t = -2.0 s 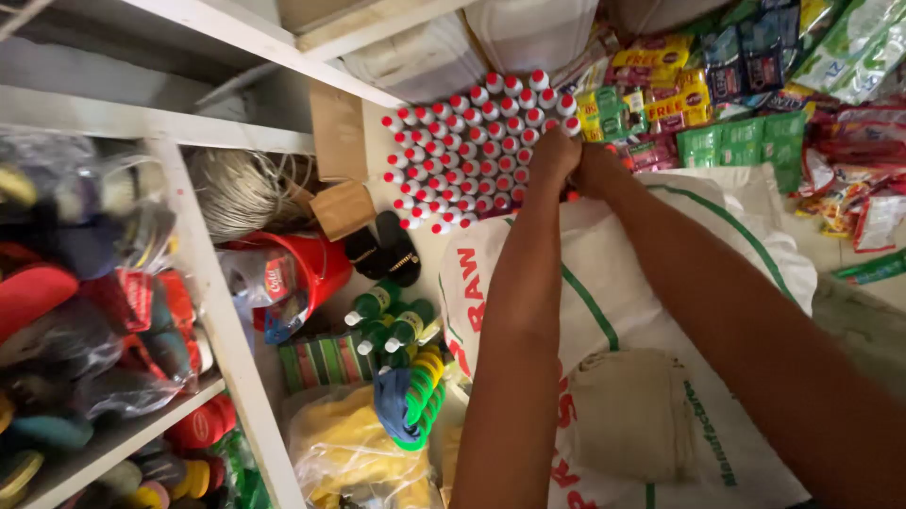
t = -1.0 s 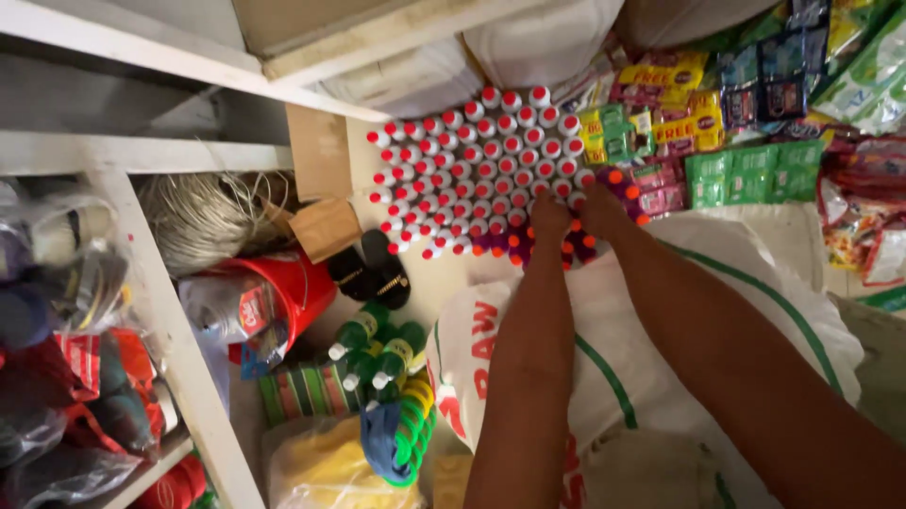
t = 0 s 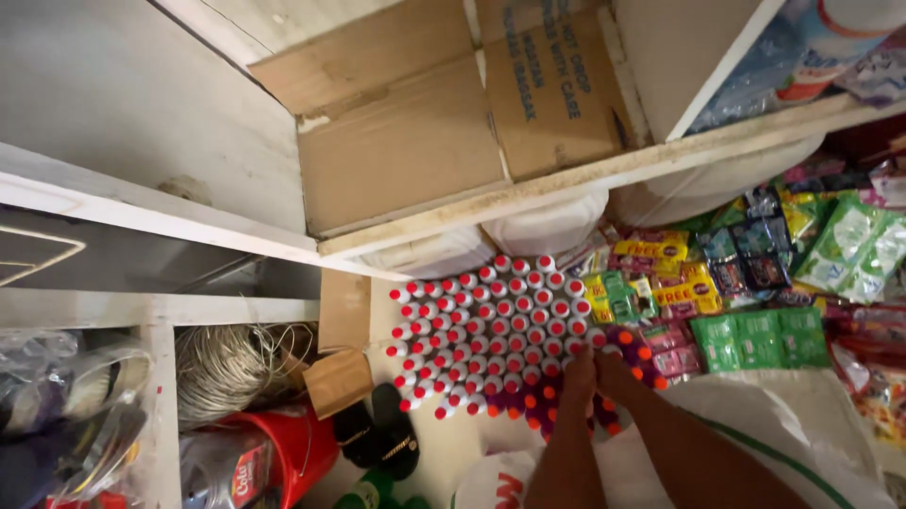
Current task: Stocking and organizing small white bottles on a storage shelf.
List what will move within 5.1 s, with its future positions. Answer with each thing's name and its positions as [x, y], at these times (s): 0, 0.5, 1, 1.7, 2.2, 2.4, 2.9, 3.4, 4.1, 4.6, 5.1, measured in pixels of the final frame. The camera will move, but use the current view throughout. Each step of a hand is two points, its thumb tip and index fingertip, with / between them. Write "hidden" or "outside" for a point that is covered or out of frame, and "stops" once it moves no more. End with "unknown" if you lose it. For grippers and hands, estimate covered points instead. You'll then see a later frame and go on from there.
small white bottle with red cap: hidden hidden hidden [569, 374] [614, 449] [594, 419] [572, 403] [559, 397] [438, 315] [332, 177] [313, 134]
left hand: [588, 339]/[588, 351] [599, 347]/[588, 327] [584, 334]/[583, 336] [582, 337]/[570, 323] [579, 383]/[567, 350] [584, 382]/[563, 349] [587, 366]/[564, 343] [577, 372]/[557, 346] [482, 309]/[469, 283] [387, 184]/[370, 166] [365, 158]/[347, 140]
right hand: [585, 353]/[591, 344] [590, 339]/[596, 335] [591, 326]/[596, 326] [590, 353]/[575, 313] [595, 395]/[588, 353] [588, 384]/[588, 345] [573, 386]/[573, 334] [573, 379]/[573, 336] [494, 301]/[499, 253] [397, 178]/[388, 145] [358, 151]/[356, 121]

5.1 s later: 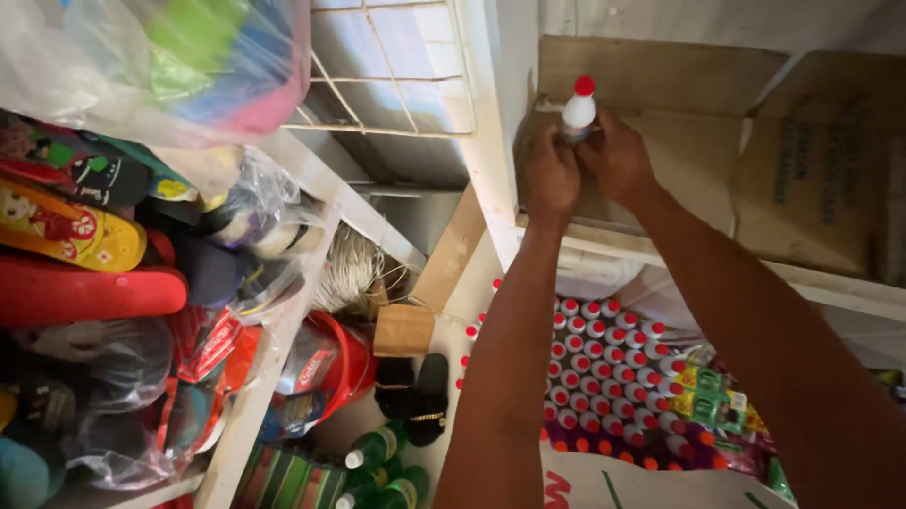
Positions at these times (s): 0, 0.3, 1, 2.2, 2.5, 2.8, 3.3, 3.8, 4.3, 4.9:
small white bottle with red cap: [579, 112] [565, 102] [545, 84] [566, 97] stops
left hand: [563, 153]/[555, 128] [566, 155]/[553, 114] [567, 161]/[552, 122] [682, 349]/[690, 334] [714, 501]/[714, 489] [690, 461]/[687, 452] [695, 451]/[691, 441] [699, 455]/[697, 445] [704, 457]/[696, 441] [696, 396]/[685, 405]
right hand: [569, 144]/[582, 116] [560, 136]/[574, 109] [560, 123]/[561, 106] [708, 406]/[692, 391] outside/[673, 476] [652, 486]/[644, 464] [647, 472]/[639, 455] [653, 474]/[649, 464] [648, 481]/[652, 490] [660, 418]/[673, 423]

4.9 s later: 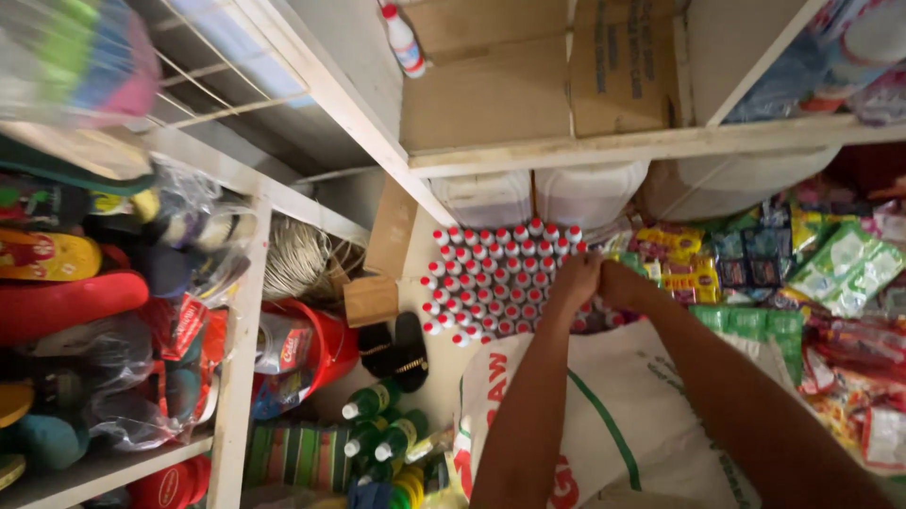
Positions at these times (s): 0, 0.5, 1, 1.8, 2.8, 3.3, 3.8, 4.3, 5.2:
small white bottle with red cap: hidden hidden hidden hidden [565, 266] [554, 282] [548, 265] [502, 200] [446, 80]
left hand: [596, 253]/[597, 267] [593, 285]/[593, 295] [581, 317]/[576, 316] [583, 329]/[578, 332] [568, 263]/[563, 257] [559, 298]/[544, 279] [546, 291]/[534, 273] [504, 228]/[491, 211] [452, 105]/[442, 97]
right hand: [592, 289]/[604, 290] [592, 307]/[597, 304] [595, 324]/[594, 317] [587, 338]/[587, 329] [580, 281]/[572, 263] [552, 312]/[555, 282] [549, 295]/[552, 266] [512, 229]/[515, 195] [460, 106]/[459, 85]

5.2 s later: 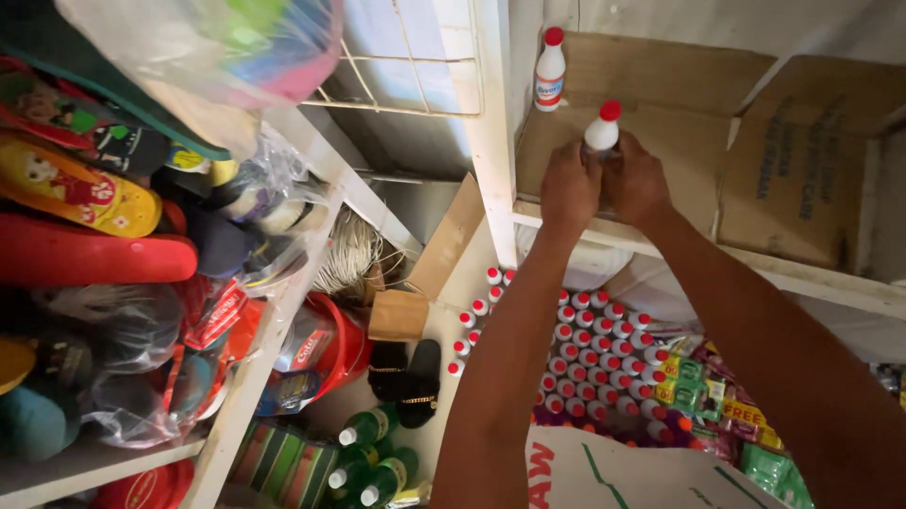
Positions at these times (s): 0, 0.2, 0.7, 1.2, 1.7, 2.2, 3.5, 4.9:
small white bottle with red cap: [602, 133] [599, 118] [589, 79] [586, 74] [581, 77] stops
left hand: [594, 160]/[583, 146] [589, 148]/[577, 132] [583, 144]/[573, 111] [583, 146]/[574, 107] [581, 143]/[567, 107] [588, 153]/[572, 118] [674, 427]/[669, 420] [677, 428]/[668, 419]
right hand: [602, 163]/[609, 140] [597, 146]/[606, 130] [586, 124]/[596, 103] [585, 113]/[592, 86] [577, 113]/[592, 100] [662, 281]/[657, 260] [662, 434]/[657, 409] [658, 437]/[653, 410]

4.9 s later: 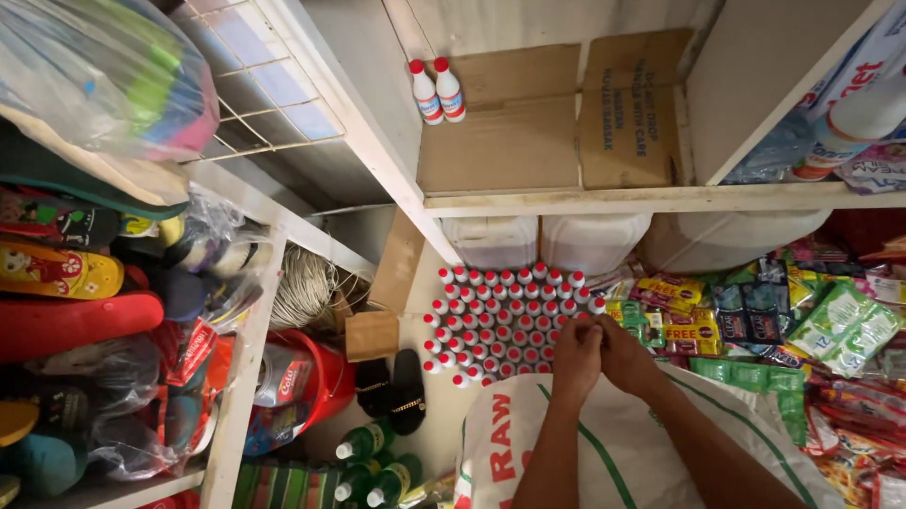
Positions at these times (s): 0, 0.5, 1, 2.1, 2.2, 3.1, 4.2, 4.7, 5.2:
left hand: [600, 330]/[596, 327] [600, 326]/[596, 324] [596, 328]/[594, 325] [596, 324]/[591, 322] [595, 323]/[590, 321] [596, 322]/[590, 319] [578, 329]/[572, 335] [580, 355]/[576, 358] [583, 337]/[578, 348]
right hand: [592, 344]/[584, 324] [592, 341]/[584, 321] [590, 344]/[581, 326] [584, 337]/[581, 323] [586, 337]/[582, 323] [584, 337]/[582, 321] [589, 345]/[597, 343] [594, 362]/[597, 363] [586, 339]/[577, 337]

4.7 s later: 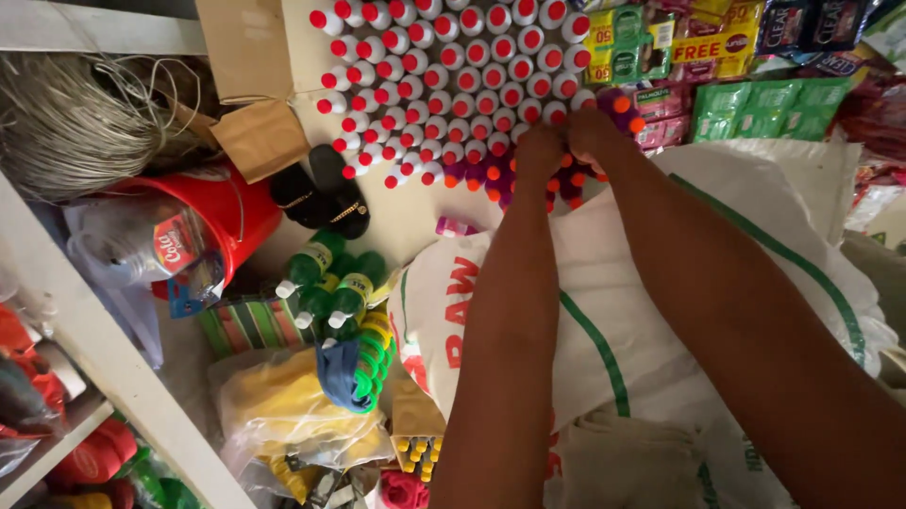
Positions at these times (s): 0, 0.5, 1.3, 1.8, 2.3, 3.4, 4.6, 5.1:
small white bottle with red cap: hidden hidden hidden [589, 297] [640, 262] [628, 228] [625, 227] [598, 247]
left hand: [558, 141]/[554, 143] [563, 117]/[556, 131] [562, 122]/[549, 131] [635, 313]/[584, 278] [607, 293]/[602, 266] [605, 275]/[597, 237] [606, 272]/[594, 235] [631, 290]/[587, 233]
right hand: [576, 140]/[580, 140] [567, 119]/[555, 117] [575, 121]/[586, 125] [618, 299]/[619, 247] [611, 305]/[628, 261] [614, 285]/[627, 230] [611, 285]/[624, 226] [635, 393]/[644, 327]

